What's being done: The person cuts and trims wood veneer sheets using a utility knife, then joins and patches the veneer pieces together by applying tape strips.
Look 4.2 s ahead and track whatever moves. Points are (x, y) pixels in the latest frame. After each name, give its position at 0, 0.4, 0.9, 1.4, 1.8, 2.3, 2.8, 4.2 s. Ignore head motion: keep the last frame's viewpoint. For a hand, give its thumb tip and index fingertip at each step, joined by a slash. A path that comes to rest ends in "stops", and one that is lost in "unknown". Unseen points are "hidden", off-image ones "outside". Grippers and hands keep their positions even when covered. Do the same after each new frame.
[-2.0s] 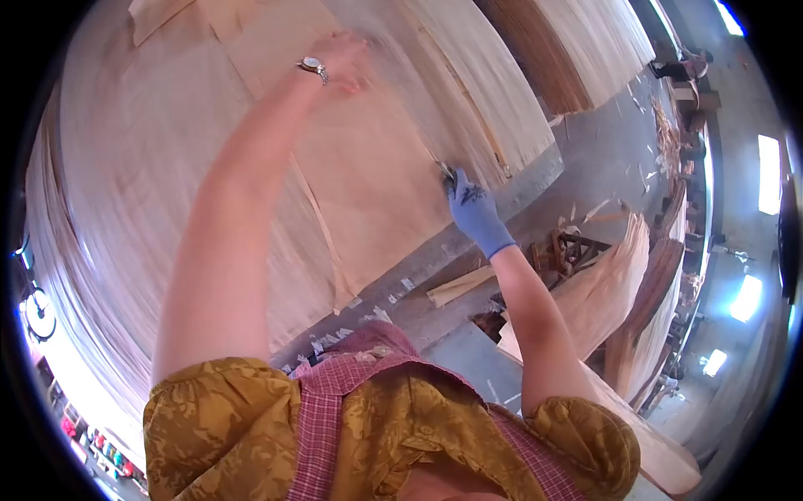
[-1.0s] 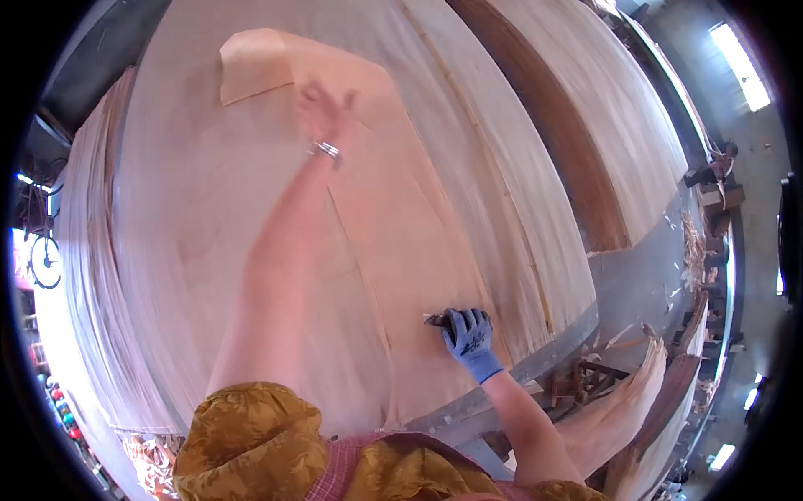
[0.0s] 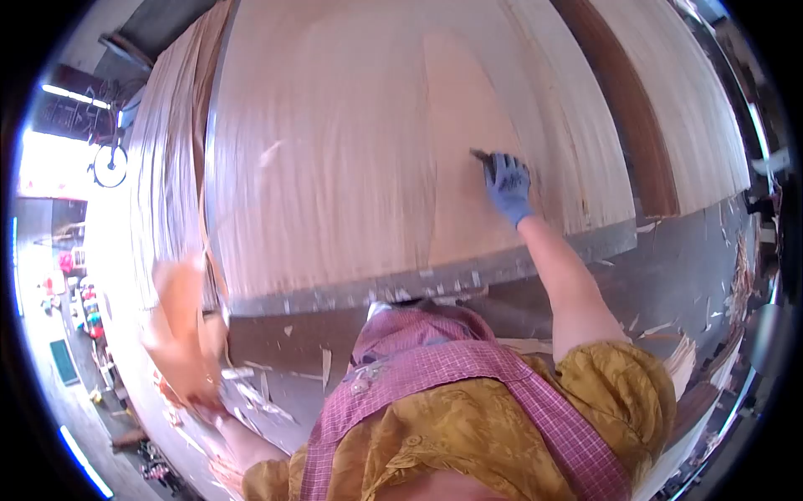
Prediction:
utility knife: (483, 158) (498, 169) (501, 265) (612, 258) hidden hidden (733, 288) hidden
curled forked veneer offcut: (186, 338) (305, 442) (322, 397) stops
white tape strip: hidden hidden hidden hidden hidden (762, 234) (676, 352) hidden
left hand: (171, 343)/(173, 345) (281, 462)/(283, 466) (289, 353)/(284, 354) unknown
right hand: (487, 165)/(494, 157) (487, 179)/(492, 176) (492, 270)/(491, 260) (612, 255)/(601, 261) unknown

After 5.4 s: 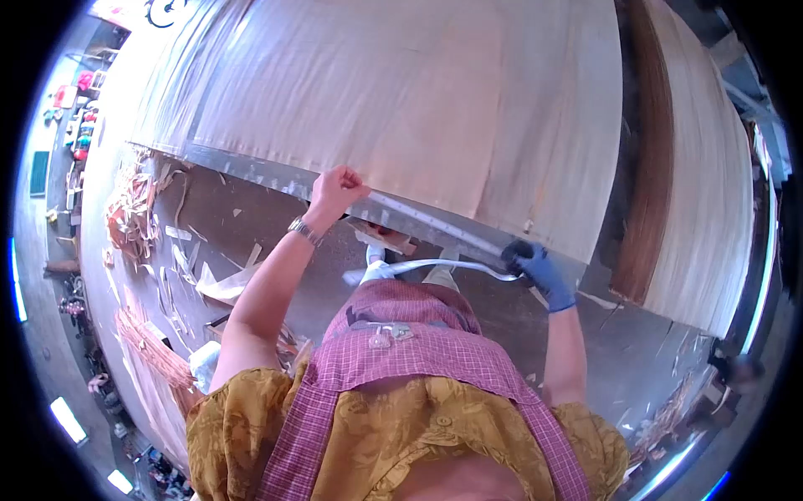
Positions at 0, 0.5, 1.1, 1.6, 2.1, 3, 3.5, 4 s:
utility knife: (514, 254) (508, 209) (505, 203) (509, 171) (573, 238) (583, 90) (568, 95) (560, 77)
white tape strip: (439, 225) (428, 186) (428, 189) (448, 172) (511, 220) (566, 193) (546, 160) (541, 135)
left hand: (363, 190)/(355, 185) (355, 155)/(346, 152) (352, 159)/(343, 157) (366, 192)/(373, 168) (429, 215)/(437, 190) (491, 230)/(484, 203) (495, 137)/(498, 120) (498, 119)/(501, 102)
right hand: (511, 255)/(504, 252) (500, 216)/(501, 221) (496, 212)/(500, 219) (511, 178)/(518, 176) (564, 250)/(560, 257) (569, 103)/(565, 111) (553, 105)/(551, 111) (546, 84)/(541, 91)

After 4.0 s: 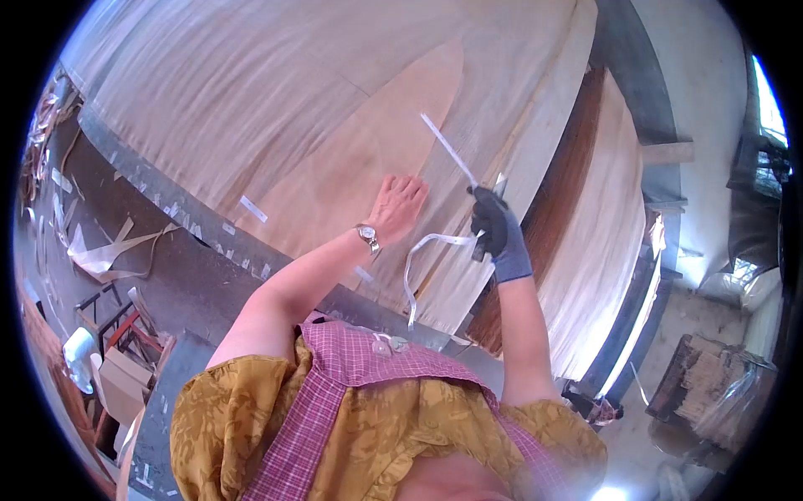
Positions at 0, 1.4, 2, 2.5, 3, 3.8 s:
utility knife: (498, 189) (450, 92) (486, 53) (491, 52) (484, 90) (397, 96)
white tape strip: (452, 239) (440, 148) (478, 113) (502, 118) (492, 171) (412, 149)
left hand: (413, 203)/(424, 186) (408, 103)/(411, 77) (442, 55)/(447, 42) (463, 47)/(465, 37) (467, 100)/(469, 77) (329, 92)/(327, 64)
right hand: (480, 193)/(471, 192) (434, 98)/(433, 105) (473, 55)/(471, 57) (483, 58)/(481, 61) (478, 92)/(481, 96) (387, 104)/(385, 107)

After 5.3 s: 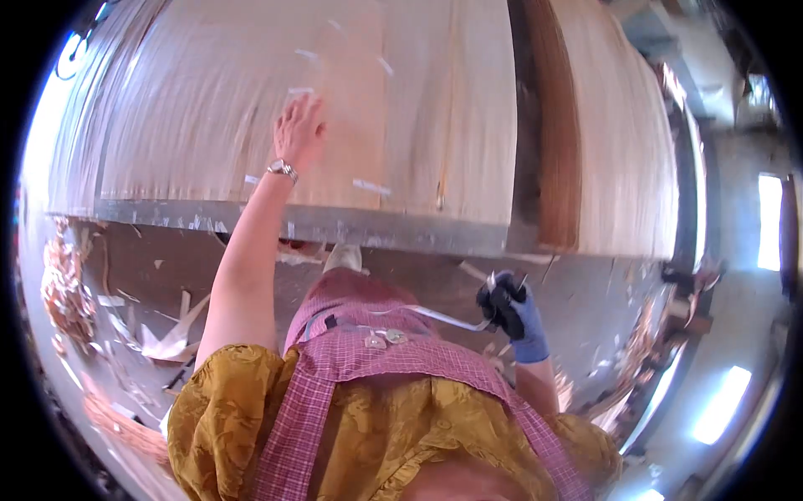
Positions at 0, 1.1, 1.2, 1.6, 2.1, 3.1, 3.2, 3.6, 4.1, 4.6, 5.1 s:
utility knife: (518, 286) (441, 171) (428, 171) (328, 217) (315, 212) (314, 198) (312, 202) (307, 208) (335, 209) (347, 178) (584, 219)
large pale veneer sheet: (314, 75) (314, 75) (314, 75) (322, 24) (323, 58) (351, 40) (326, 47) (377, 57) (372, 55) (366, 43) (450, 49)
thin bamboo stick: (449, 94) (449, 94) (454, 71) (360, 107) (295, 84) (298, 65) hidden hidden hidden hidden hidden
left hand: (325, 126)/(322, 103) (141, 147)/(128, 142) (119, 167)/(102, 168) (144, 132)/(138, 124) (257, 98)/(252, 77) (305, 99)/(307, 73) (283, 86)/(285, 61) (358, 108)/(354, 79) (396, 126)/(393, 94) (420, 128)/(428, 113) (530, 233)/(522, 234)
right hand: (492, 288)/(491, 285) (434, 169)/(452, 161) (424, 176)/(441, 169) (321, 217)/(331, 209) (306, 213)/(320, 209) (305, 208)/(313, 206) (303, 210)/(310, 207) (308, 212)/(317, 209) (330, 213)/(362, 190) (345, 157)/(345, 154) (583, 211)/(574, 218)

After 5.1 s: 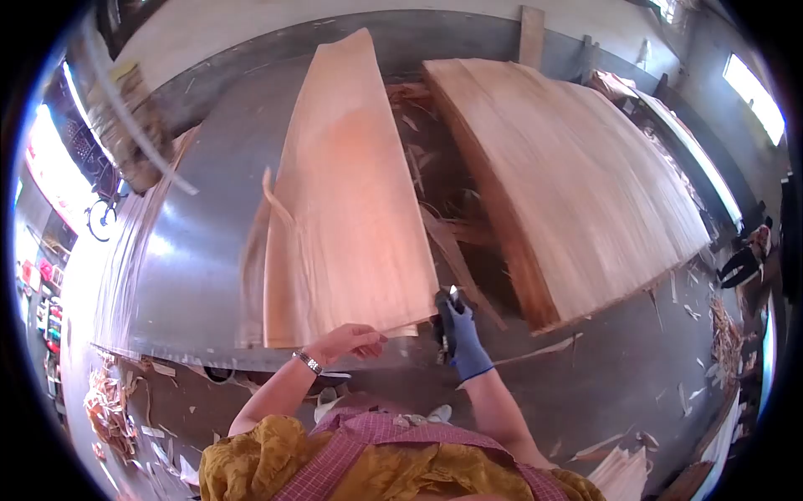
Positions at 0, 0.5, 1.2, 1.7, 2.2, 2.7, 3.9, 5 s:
utility knife: (452, 301) (645, 254) (698, 231) (688, 230) hidden hidden hidden hidden
large pale veneer sheet: (351, 200) (512, 184) (611, 178) (613, 175) (606, 188) (605, 202) (602, 244) (621, 247)
tapered orange veneer patch: hidden (557, 217) (622, 210) (626, 209) (616, 224) (615, 234) (611, 252) (610, 256)
left hand: (379, 336)/(385, 339) (442, 315)/(457, 311) (575, 271)/(570, 272) (593, 259)/(588, 262) (588, 275)/(582, 275) (595, 283)/(587, 283) (587, 301)/(585, 305) (574, 308)/(573, 312)
right hand: (440, 294)/(440, 305) (640, 243)/(635, 244) (697, 223)/(694, 223) (687, 222)/(684, 220) (676, 239)/(675, 238) (668, 253)/(667, 248) (664, 266)/(663, 261) (661, 264)/(662, 260)

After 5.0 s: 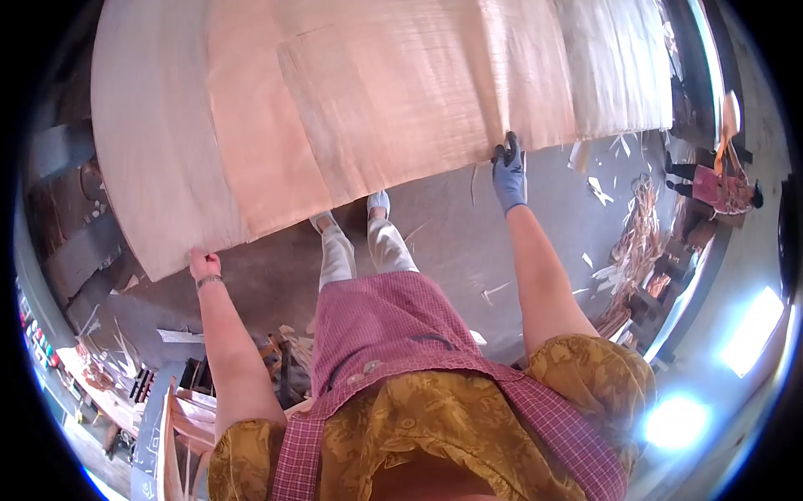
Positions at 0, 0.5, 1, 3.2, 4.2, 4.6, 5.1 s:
large pale veneer sheet: (339, 88) outside outside outside hidden hidden hidden
tapered orange veneer patch: (257, 138) (248, 85) (250, 77) hidden hidden hidden hidden
thin bamboo stick: hidden (519, 170) (614, 39) hidden hidden hidden hidden
large wrinkled veneer sheet: hidden hidden hidden (32, 276) (32, 276) (32, 276) (40, 292)
left hand: (191, 245)/(196, 247) (309, 193)/(285, 163) (332, 169)/(312, 133) (80, 402)/(83, 401) (63, 387)/(64, 386) (50, 354)/(51, 353) (50, 342)/(51, 342)
right hand: (496, 147)/(508, 134) (512, 182)/(515, 198) (608, 216)/(605, 229) (55, 330)/(48, 324) (61, 341)/(61, 336) (53, 323)/(52, 314) (50, 325)/(47, 318)

